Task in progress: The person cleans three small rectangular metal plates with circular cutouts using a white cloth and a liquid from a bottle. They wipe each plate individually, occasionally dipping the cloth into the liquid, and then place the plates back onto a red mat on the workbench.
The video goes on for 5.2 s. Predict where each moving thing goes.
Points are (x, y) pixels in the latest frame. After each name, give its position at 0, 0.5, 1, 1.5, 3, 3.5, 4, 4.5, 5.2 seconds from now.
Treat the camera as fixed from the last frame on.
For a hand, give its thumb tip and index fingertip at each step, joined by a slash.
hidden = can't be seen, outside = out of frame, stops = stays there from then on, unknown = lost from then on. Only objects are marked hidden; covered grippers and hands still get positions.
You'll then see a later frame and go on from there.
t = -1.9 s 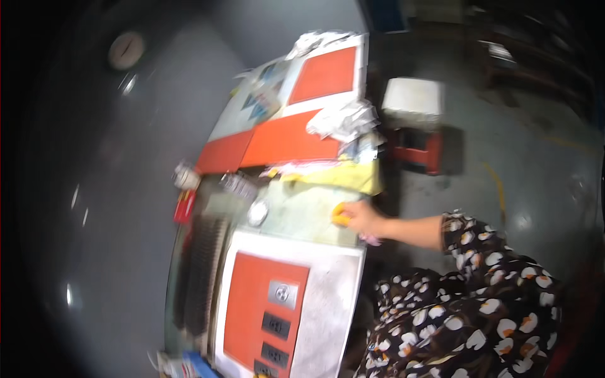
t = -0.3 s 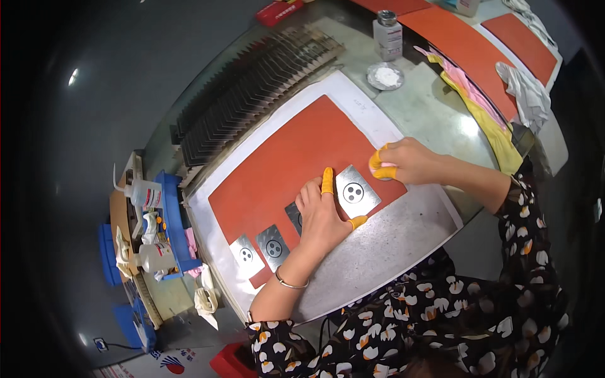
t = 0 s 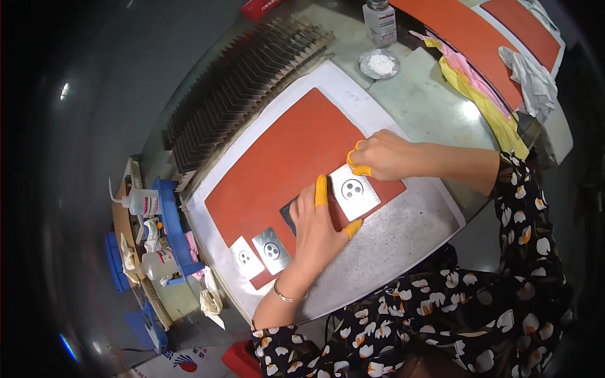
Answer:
small pink wiping cloth: (357, 163) hidden hidden hidden hidden hidden hidden hidden (303, 190)
left hand: (354, 222)/(326, 178) (369, 256)/(352, 230) (345, 264)/(322, 243) (318, 266)/(300, 247) (237, 267)/(225, 254) stops
right hand: (360, 171)/(359, 164) (355, 181)/(354, 176) (369, 204)/(371, 199) (327, 222)/(327, 218) (324, 218)/(316, 216) (319, 210)/(319, 206) (298, 198)/(297, 192) (300, 187)/(303, 182) (309, 198)/(311, 194)

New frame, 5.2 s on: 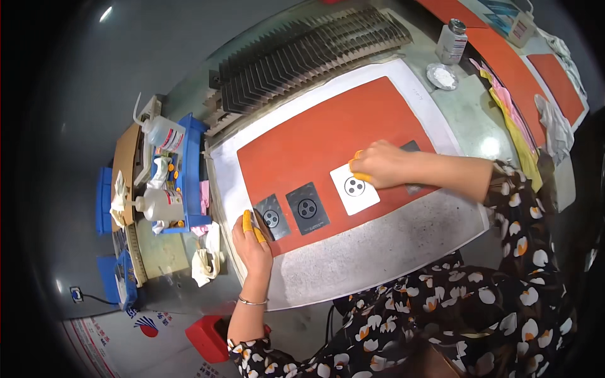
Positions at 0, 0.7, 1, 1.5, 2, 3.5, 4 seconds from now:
small pink wiping cloth: (357, 168) hidden hidden hidden hidden hidden (323, 213)
left hand: (255, 237)/(248, 215) (256, 232)/(249, 215) (257, 232)/(249, 213) (255, 230)/(246, 214) (255, 233)/(244, 223) (245, 243)/(238, 224) (254, 238)/(248, 221)
right hand: (361, 176)/(363, 173) (362, 206)/(363, 203) (365, 210)/(366, 206) (375, 206)/(379, 201) (463, 26)/(463, 23) (456, 80)/(455, 76) (328, 223)/(332, 216)

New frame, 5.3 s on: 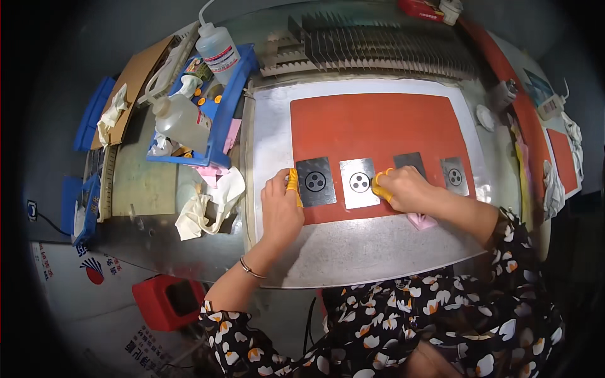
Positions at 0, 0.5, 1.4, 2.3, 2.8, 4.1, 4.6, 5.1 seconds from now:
left hand: (292, 196)/(293, 180) (295, 196)/(294, 177) (293, 196)/(294, 180) (294, 196)/(293, 181) (294, 201)/(296, 183) (278, 196)/(275, 179) (272, 197)/(264, 182) (272, 197)/(269, 181)
right hand: (376, 192)/(369, 187) (348, 177)/(349, 175) (353, 165)/(352, 161) (359, 170)/(362, 165) (326, 203)/(325, 199) (511, 84)/(509, 78) (507, 108)/(505, 101) (480, 114)/(479, 111)

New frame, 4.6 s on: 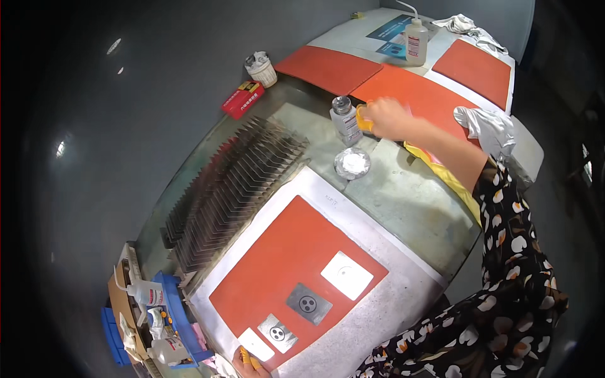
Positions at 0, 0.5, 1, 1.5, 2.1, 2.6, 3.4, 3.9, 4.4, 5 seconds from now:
left hand: (254, 359)/(245, 350) (253, 360)/(244, 352) (261, 357)/(253, 347) (266, 353)/(261, 350) (265, 353)/(259, 348) (269, 353)/(263, 349) (266, 351)/(250, 344) stops
right hand: (369, 122)/(362, 117) (357, 151)/(355, 149) (313, 273)/(311, 263) (272, 339)/(269, 338) (259, 330)/(254, 329) (260, 322)/(258, 319) (262, 328)/(261, 325) (262, 329)/(255, 328) (258, 324)/(255, 326) (261, 335)/(260, 332)

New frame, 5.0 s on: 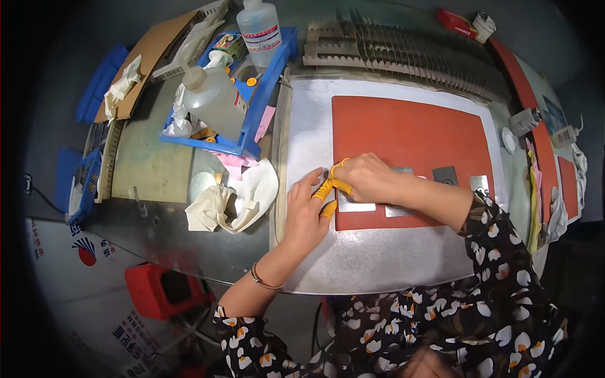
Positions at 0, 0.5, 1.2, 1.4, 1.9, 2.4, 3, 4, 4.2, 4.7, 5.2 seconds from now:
small pink wiping cloth: hidden (425, 191) (400, 202) (444, 240) (466, 221) (471, 202) (477, 180) (508, 202) (503, 209) (488, 199) (504, 214)
left hand: (328, 206)/(329, 187) (321, 208)/(325, 191) (309, 207)/(324, 187) (302, 211)/(321, 189) (305, 209)/(322, 189) (308, 214)/(319, 196) (301, 204)/(314, 187) (301, 200)/(303, 179) (385, 213)/(368, 160) (428, 216)/(438, 168) (405, 234)/(413, 212)
right hand: (347, 184)/(348, 180) (363, 209)/(362, 205) (401, 213)/(403, 211) (410, 215)/(409, 214) (417, 201)/(416, 200) (383, 179)/(385, 179) (471, 188)/(473, 185) (498, 193)/(498, 195) (496, 197)/(494, 198) (488, 209)/(487, 206) (466, 216)/(467, 214)

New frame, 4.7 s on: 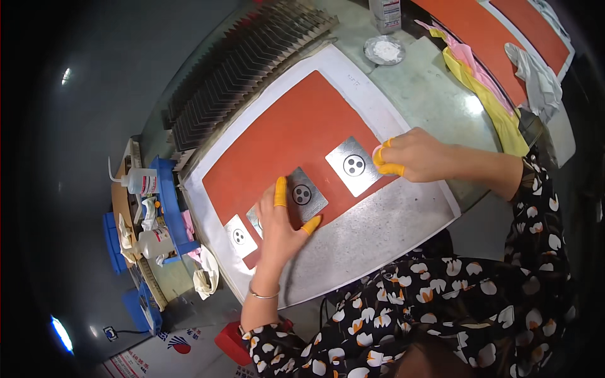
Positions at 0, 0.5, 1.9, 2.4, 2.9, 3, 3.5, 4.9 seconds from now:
small pink wiping cloth: (379, 156) (432, 147) (394, 15) (399, 30) (401, 41) (397, 52) (361, 134) (369, 170)
left hand: (317, 218)/(285, 180) (305, 245)/(289, 231) (241, 266)/(234, 259) (243, 265)/(237, 259) (240, 265)/(234, 259) (240, 266)/(234, 260) (242, 263)/(235, 255) (246, 258)/(236, 251)
right hand: (386, 169)/(384, 164) (371, 187)/(370, 185) (389, 25)/(387, 20) outside (402, 46)/(399, 42) (397, 47)/(396, 44) (362, 143)/(363, 137) (371, 181)/(370, 179)

